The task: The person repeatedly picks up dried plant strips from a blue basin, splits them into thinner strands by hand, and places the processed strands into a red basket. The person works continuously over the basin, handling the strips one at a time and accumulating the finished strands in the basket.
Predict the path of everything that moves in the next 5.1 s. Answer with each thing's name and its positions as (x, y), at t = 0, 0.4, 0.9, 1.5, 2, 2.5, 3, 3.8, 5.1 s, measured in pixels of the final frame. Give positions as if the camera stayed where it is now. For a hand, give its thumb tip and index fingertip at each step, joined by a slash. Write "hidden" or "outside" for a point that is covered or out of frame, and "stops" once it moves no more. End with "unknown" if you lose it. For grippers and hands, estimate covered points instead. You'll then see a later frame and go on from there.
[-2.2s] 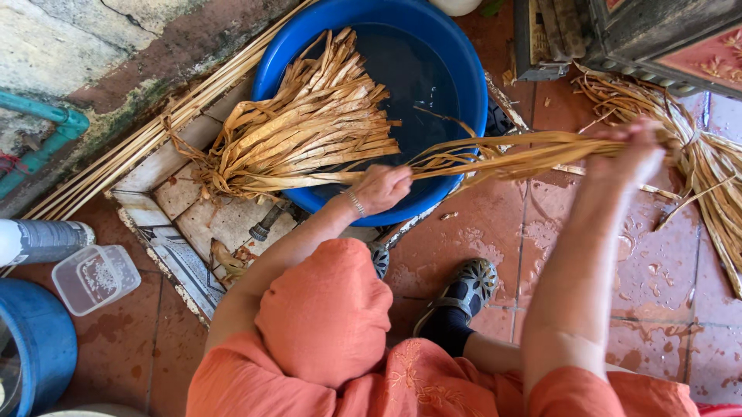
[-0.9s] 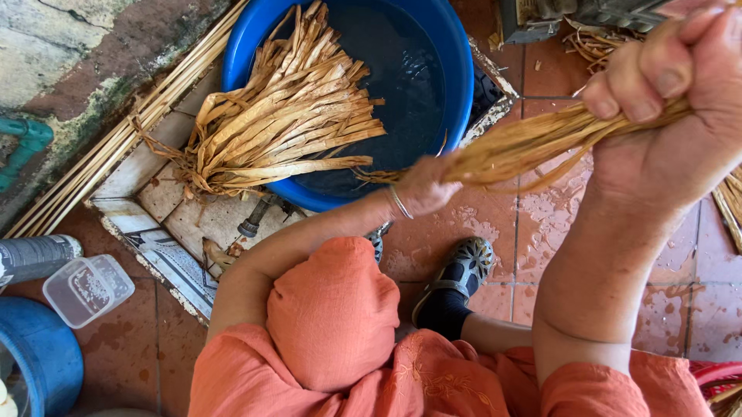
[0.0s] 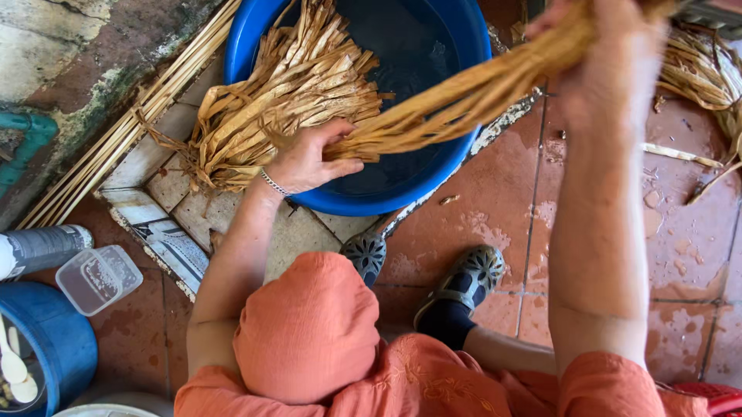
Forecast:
thick bunch of dried plant strips: (464, 102) (407, 102) (407, 132) (398, 149) (452, 86) (543, 82) (399, 47) (407, 132) outside
left hand: (366, 164)/(361, 128) (381, 182)/(386, 168) (369, 198)/(369, 200) (385, 155)/(378, 149) (410, 94)/(404, 71) (453, 59)/(461, 35) (322, 32)/(312, 11) (322, 136)/(316, 119) (508, 230)/(519, 225)
right hand: outside (404, 136)/(430, 87) (396, 173)/(392, 135) (400, 177)/(402, 104) (493, 138)/(506, 122) (597, 143)/(633, 116) (464, 91)/(480, 85) (486, 197)/(498, 149) outside

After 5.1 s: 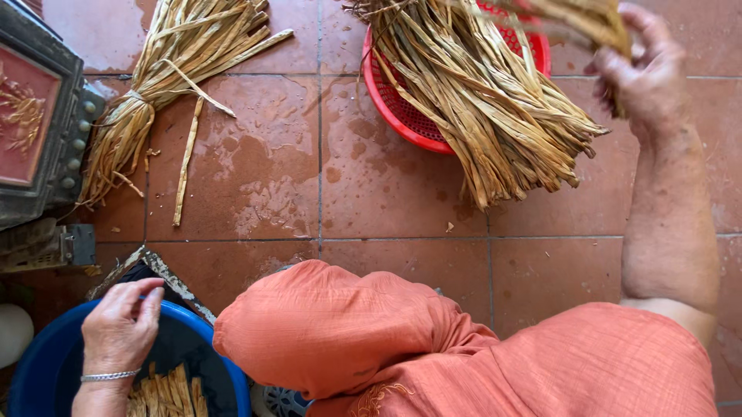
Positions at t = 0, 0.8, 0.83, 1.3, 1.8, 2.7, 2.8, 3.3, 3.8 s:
thin bunch of dried plant strips: hidden hidden hidden hidden hidden (180, 389) (178, 392) (206, 357) (211, 274)
left hand: (160, 290)/(158, 280) (138, 333)/(135, 327) (136, 339)/(134, 333) outside (225, 375)/(223, 367) (167, 325)/(158, 327) (160, 319)/(158, 319) (191, 295)/(204, 300) (212, 330)/(214, 336)
right hand: (597, 64)/(613, 20) (421, 80)/(414, 60) (417, 75)/(409, 55) unknown

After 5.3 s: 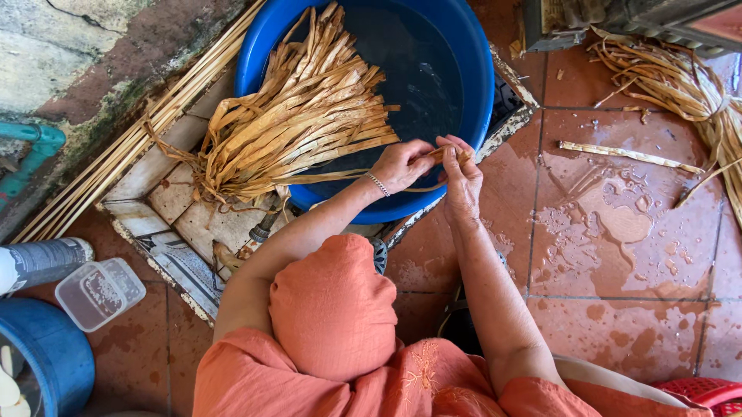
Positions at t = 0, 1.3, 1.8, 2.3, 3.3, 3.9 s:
thin bunch of dried plant strips: (431, 158) (481, 182) (450, 176) (465, 184) (449, 147) (512, 154)
left hand: (431, 160)/(434, 155) (416, 196)/(406, 203) (335, 190)/(337, 186) (345, 167)/(350, 159) (428, 157)/(427, 148) (491, 158)/(478, 159)
right hand: (450, 148)/(445, 139) (633, 150)/(627, 164) (578, 113)/(568, 126) (547, 129)/(526, 136) (455, 143)/(451, 136) (505, 140)/(492, 138)

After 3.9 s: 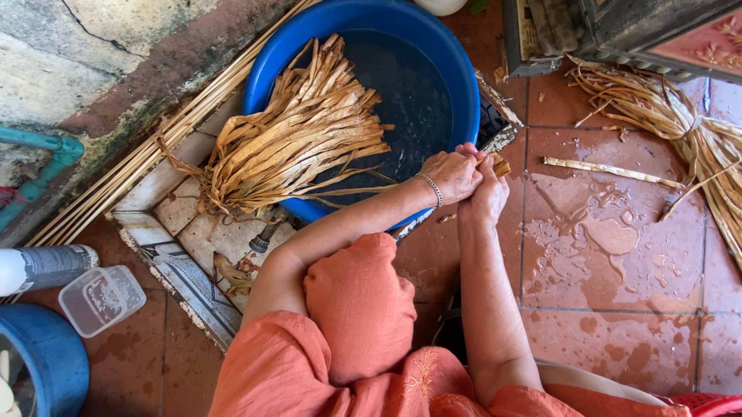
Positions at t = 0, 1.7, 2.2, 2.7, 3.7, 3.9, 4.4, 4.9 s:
thin bunch of dried plant strips: (496, 168) hidden (440, 169) (457, 159) (499, 183) (512, 179) (471, 164) (442, 172)
left hand: (477, 172)/(466, 174) (352, 191)/(352, 185) (350, 149)/(355, 133) (439, 171)/(438, 167) (433, 202)/(423, 207) (403, 196)/(395, 200) (338, 177)/(346, 166) (318, 146)/(318, 143)

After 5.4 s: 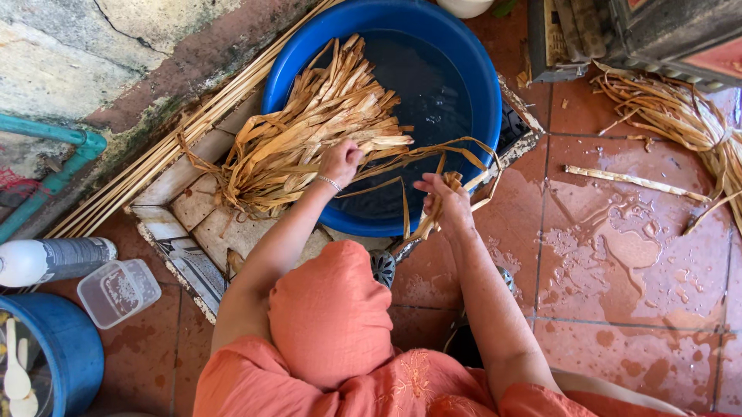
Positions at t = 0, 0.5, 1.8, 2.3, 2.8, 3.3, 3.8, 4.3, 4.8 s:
thin bunch of dried plant strips: (452, 180) (455, 161) (515, 194) (550, 188) (490, 172) (463, 205) (473, 184) (553, 176) (497, 182)
left hand: (362, 150)/(358, 150) (404, 183)/(402, 153) (445, 224)/(437, 223) (408, 221)/(403, 219) (363, 187)/(366, 181) (380, 163)/(385, 161) (428, 191)/(432, 179) (525, 171)/(525, 167) (465, 185)/(455, 186)
right hand: (438, 174)/(427, 175) (462, 153)/(459, 150) (654, 184)/(651, 183) outside (551, 138)/(539, 142) (457, 170)/(452, 177) (494, 160)/(488, 159) (546, 166)/(530, 157) (512, 171)/(505, 171)

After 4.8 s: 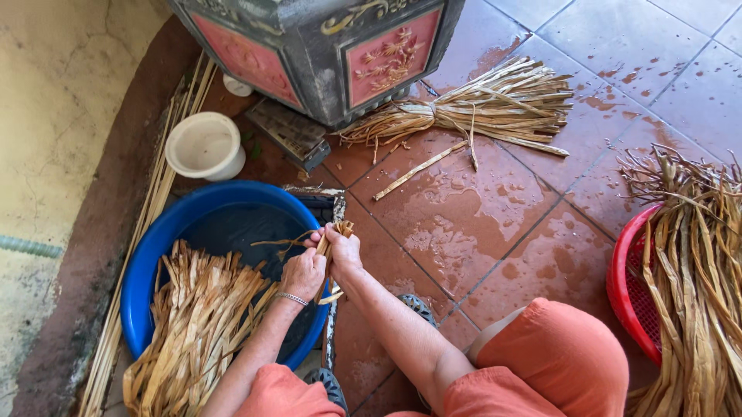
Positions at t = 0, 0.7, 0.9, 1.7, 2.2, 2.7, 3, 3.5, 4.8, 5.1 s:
thin bunch of dried plant strips: (334, 234) (372, 208) (379, 189) (314, 260) (316, 262) (318, 243) (332, 207) (357, 227) (293, 240) (310, 271)
left hand: (318, 254)/(317, 260) (316, 284)/(313, 292) (301, 307)/(299, 308) (209, 308)/(204, 307) (262, 278)/(261, 284) (308, 235)/(311, 238) (330, 218)/(329, 225) (343, 256)/(339, 264) (240, 304)/(238, 300) (243, 306)/(237, 289)
right hand: (331, 221)/(326, 225) (452, 128)/(445, 139) (465, 106)/(455, 116) (299, 255)/(300, 257) (300, 261)/(297, 260) (305, 224)/(298, 222) (328, 199)/(315, 207) (384, 163)/(380, 168) (292, 199)/(295, 211) (295, 259)/(297, 263)

